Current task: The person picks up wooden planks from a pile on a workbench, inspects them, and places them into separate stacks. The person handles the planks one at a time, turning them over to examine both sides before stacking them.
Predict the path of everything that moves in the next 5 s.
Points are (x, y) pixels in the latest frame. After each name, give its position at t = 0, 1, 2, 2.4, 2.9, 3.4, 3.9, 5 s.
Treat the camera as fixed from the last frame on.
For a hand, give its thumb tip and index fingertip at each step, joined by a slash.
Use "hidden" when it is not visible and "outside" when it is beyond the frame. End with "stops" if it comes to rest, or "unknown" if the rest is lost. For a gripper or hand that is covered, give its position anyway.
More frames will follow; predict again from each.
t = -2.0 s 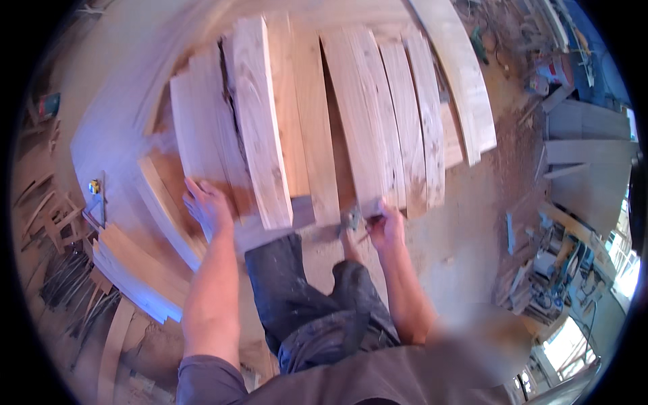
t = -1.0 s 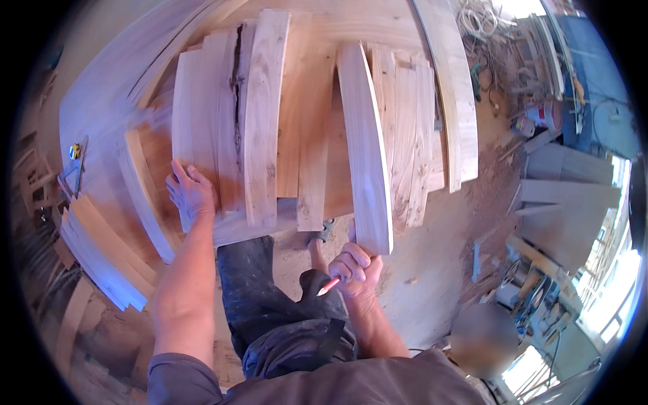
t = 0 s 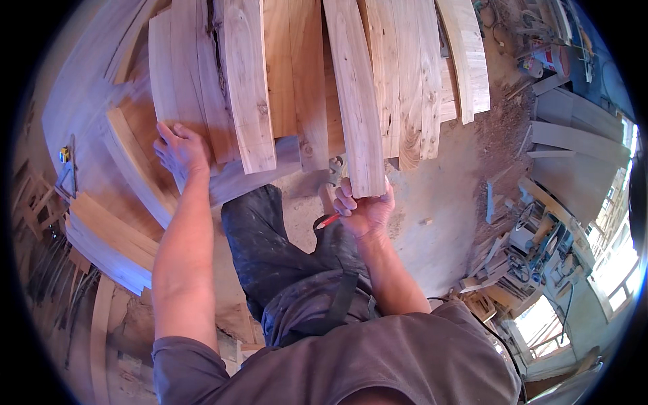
pale curved wooden plank: (356, 91) (363, 125) (176, 242) (170, 247) (177, 270) (167, 276) (179, 290) (206, 323)
red pencil: (329, 221) (349, 261) hidden hidden hidden hidden hidden hidden
left hand: (178, 125)/(160, 124) (188, 119)/(165, 117) (139, 242)/(159, 216) (136, 250)/(151, 221) (130, 263)/(141, 233) (130, 276)/(146, 259) (129, 279)/(145, 266) (162, 323)/(176, 311)
right hand: (385, 178)/(357, 173) (377, 255)/(366, 215) (257, 309)/(272, 287) (255, 301)/(269, 273) (254, 306)/(262, 287) (258, 308)/(263, 295) (256, 319)/(257, 285) (303, 327)/(297, 303)

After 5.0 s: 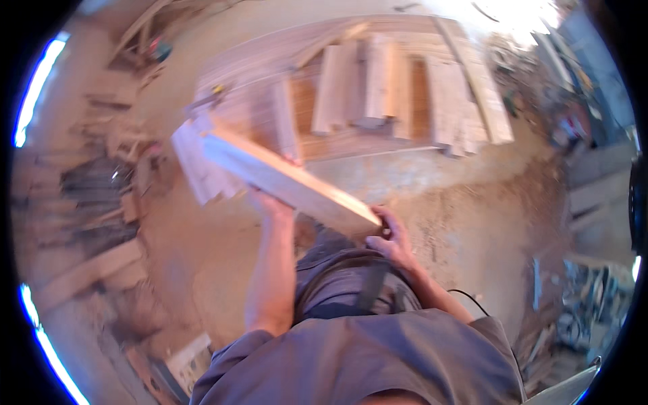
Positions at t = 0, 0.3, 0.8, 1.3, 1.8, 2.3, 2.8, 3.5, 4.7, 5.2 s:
pale curved wooden plank: (292, 182) (322, 182) (333, 185) (319, 141) (336, 99) (341, 93) (341, 96) (352, 104) (349, 109) (349, 99)
red pencil: hidden hidden hidden (387, 247) (427, 128) (394, 83) (387, 76) (392, 77) (388, 71) (387, 77)
left hand: (246, 170)/(279, 155) (283, 166)/(310, 159) (328, 171)/(327, 167) (329, 129)/(322, 133) (347, 102)/(326, 91) (352, 103)/(333, 91) (351, 104)/(331, 94) (350, 159)/(330, 150) (334, 155)/(329, 153) (340, 146)/(329, 149)
right hand: (371, 240)/(374, 210) (379, 252)/(378, 231) (352, 265)/(351, 253) (372, 249)/(370, 246) (421, 134)/(419, 133) (389, 88)/(394, 76) (386, 79)/(398, 69) (390, 81)/(401, 70) (384, 74)/(396, 69) (385, 81)/(396, 70)

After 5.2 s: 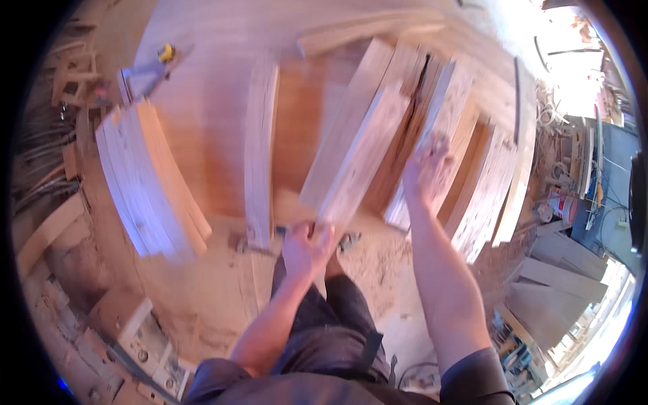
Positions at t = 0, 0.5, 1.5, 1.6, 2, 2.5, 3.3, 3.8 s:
pale curved wooden plank: (364, 152) (359, 158) (398, 134) stops
wooden plank with a long crack: (370, 28) (370, 28) (370, 28) (370, 28) (381, 26) (356, 23) (344, 8) (343, 24)
left hand: (330, 231)/(314, 223) (336, 239)/(316, 203) (376, 157)/(370, 137) (354, 116)/(345, 87) (317, 56)/(315, 26) (284, 40)/(304, 51) (318, 50)/(308, 31) (321, 172)/(302, 157)
right hand: (429, 151)/(450, 140) (426, 156)/(448, 144) (424, 155)/(447, 147) (423, 155)/(447, 147) (418, 158)/(444, 148) (418, 159)/(446, 148) (423, 154)/(449, 146) (427, 151)/(452, 143)

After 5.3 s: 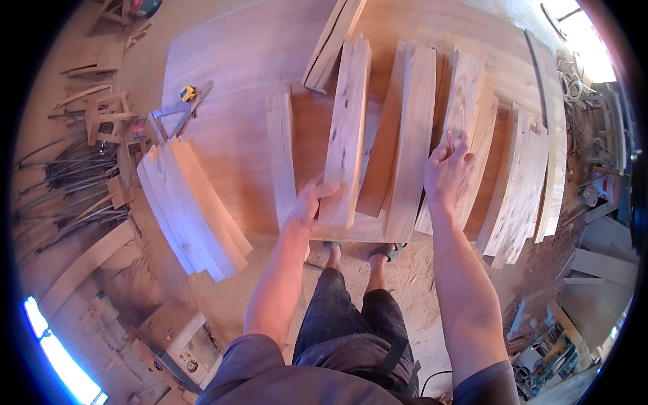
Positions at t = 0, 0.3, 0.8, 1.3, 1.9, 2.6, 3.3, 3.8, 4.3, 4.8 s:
wooden plank with dark knots: (345, 132) (347, 134) (300, 155) (234, 165) (259, 170) (258, 162) (252, 172) (253, 155) stops
red pencil: (451, 142) (450, 141) (452, 142) (458, 138) (466, 140) (466, 141) (469, 140) (465, 141) stops
left hand: (336, 186)/(344, 170) (330, 155)/(349, 156) (289, 199)/(315, 185) (254, 196)/(228, 181) (287, 233)/(254, 227) (282, 235)/(258, 232) (277, 241)/(252, 231) (272, 206)/(243, 192) stops
right hand: (445, 148)/(467, 136) (444, 148)/(467, 137) (448, 144)/(471, 134) (450, 142)/(469, 130) (457, 138)/(475, 129) (458, 141)/(475, 128) (458, 137)/(474, 126) (458, 141)/(475, 129) (454, 143)/(469, 131) (453, 143)/(469, 132)

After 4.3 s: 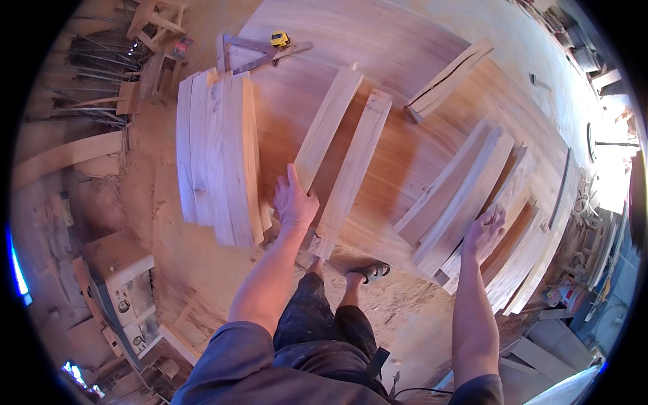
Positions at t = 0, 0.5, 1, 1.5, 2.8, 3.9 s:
wooden plank with dark knots: (324, 134) (324, 133) (322, 136) (306, 144) (325, 136) (458, 87)
left hand: (311, 191)/(288, 165) (309, 192)/(287, 165) (310, 191)/(287, 165) (280, 163)/(301, 173) (294, 178)/(298, 173) (415, 130)/(408, 99)

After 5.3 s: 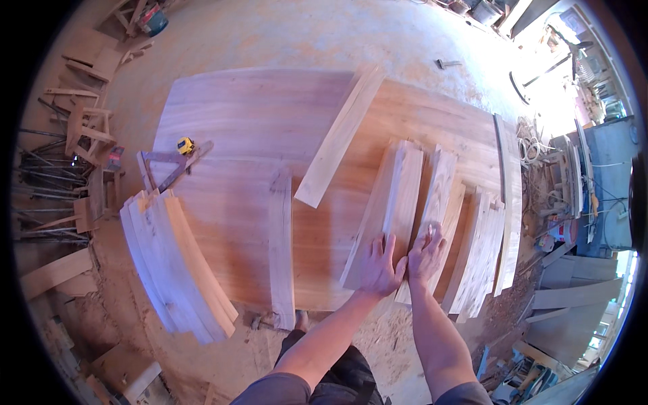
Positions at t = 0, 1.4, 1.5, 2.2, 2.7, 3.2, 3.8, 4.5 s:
pale curved wooden plank: (402, 213) (394, 217) (391, 217) (383, 218) (388, 218) (371, 221) (368, 233) (405, 225)
left hand: (403, 259)/(391, 234) (388, 251)/(384, 233) (386, 250)/(382, 233) (382, 247)/(376, 228) (396, 256)/(377, 227) (366, 253)/(341, 228) (373, 251)/(347, 228) (379, 267)/(361, 251)
right hand: (424, 236)/(440, 224) (414, 234)/(436, 224) (410, 235)/(435, 223) (426, 243)/(450, 218) (427, 243)/(449, 220) (428, 245)/(449, 222) (429, 242)/(449, 221) (438, 236)/(451, 224)

